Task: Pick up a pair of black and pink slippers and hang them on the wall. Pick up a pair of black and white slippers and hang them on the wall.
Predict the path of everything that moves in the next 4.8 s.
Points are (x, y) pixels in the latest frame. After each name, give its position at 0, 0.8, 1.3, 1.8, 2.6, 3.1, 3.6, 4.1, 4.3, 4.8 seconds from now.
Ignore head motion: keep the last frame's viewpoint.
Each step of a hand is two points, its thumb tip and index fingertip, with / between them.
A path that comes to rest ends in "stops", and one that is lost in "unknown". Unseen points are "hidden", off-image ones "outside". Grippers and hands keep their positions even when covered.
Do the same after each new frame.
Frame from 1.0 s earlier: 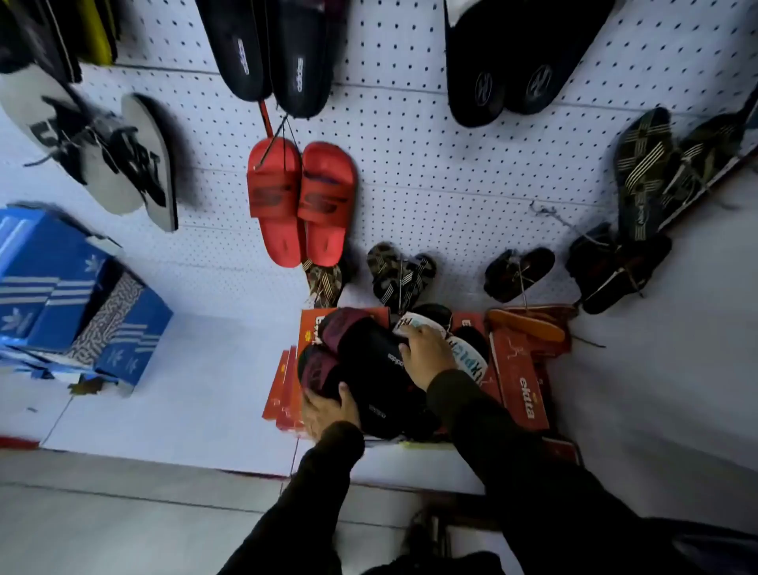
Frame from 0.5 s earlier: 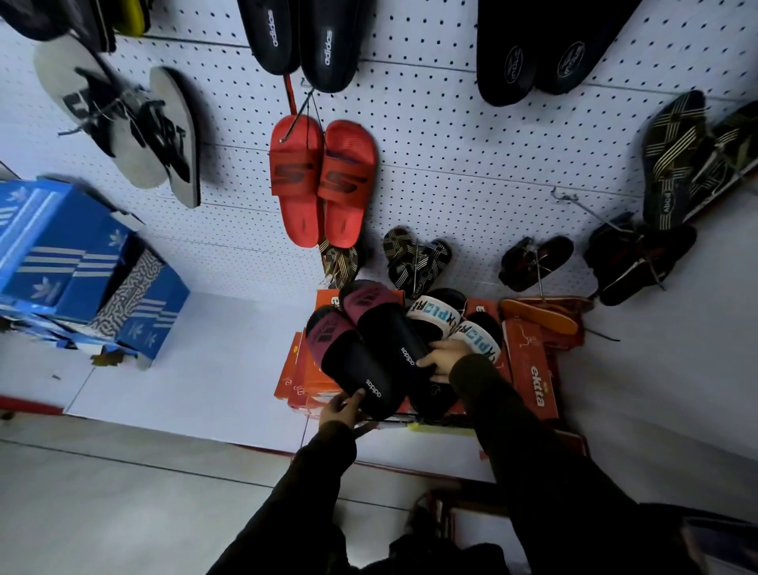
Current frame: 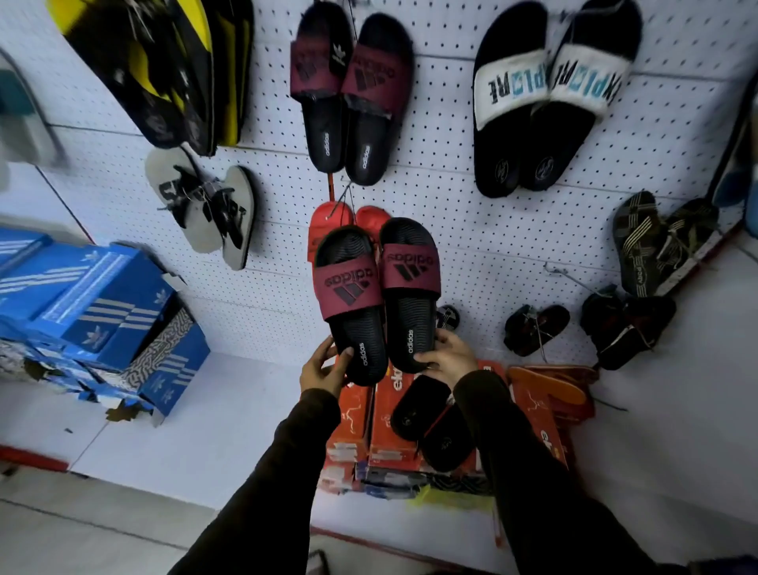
black and pink Adidas slipper pair: (377, 299) (317, 40) (329, 111) (334, 120) stops
black and white Explore slipper pair: (436, 417) (436, 417) (436, 417) (436, 417) (457, 390) (487, 358) (551, 251) (637, 64) (613, 66) (571, 112)
left hand: (351, 352)/(338, 337) (269, 122)/(255, 106) (295, 162)/(290, 151) (318, 258)/(318, 256) (417, 406)/(405, 401) (436, 394)/(430, 386) (475, 296)/(459, 285) (511, 162)/(495, 151) (508, 145)/(494, 138) (499, 165)/(476, 141)
right hand: (414, 363)/(420, 335) (362, 137)/(384, 118) (355, 182)/(373, 169) (389, 278)/(393, 267) (453, 449)/(462, 449) (490, 422)/(502, 406) (547, 321)/(559, 297) (623, 182)/(642, 154) (610, 171)/(624, 146) (598, 173)/(627, 145)

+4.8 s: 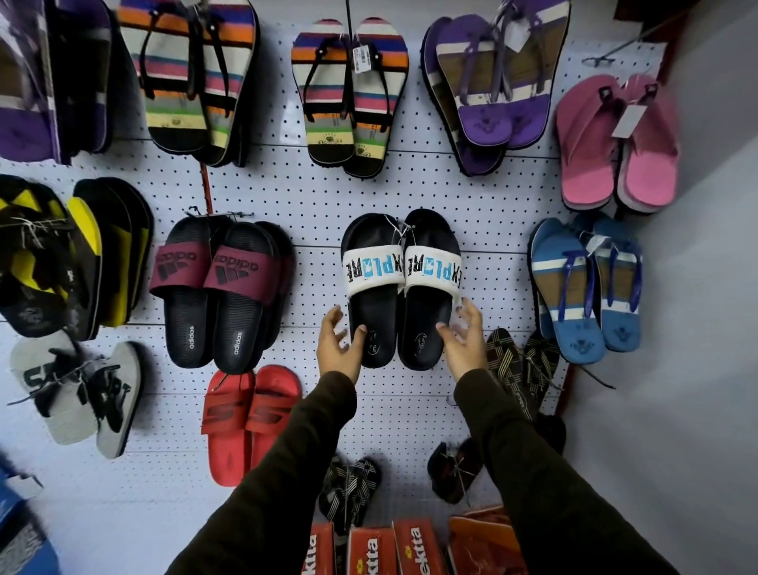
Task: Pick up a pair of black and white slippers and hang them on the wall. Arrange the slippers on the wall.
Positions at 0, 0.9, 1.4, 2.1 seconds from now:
left hand: (362, 328)/(343, 309) (364, 295)/(358, 262) (184, 291)/(176, 262) (198, 307)/(188, 273)
right hand: (441, 327)/(457, 304) (409, 289)/(424, 262) (233, 301)/(241, 264) (218, 311)/(228, 276)

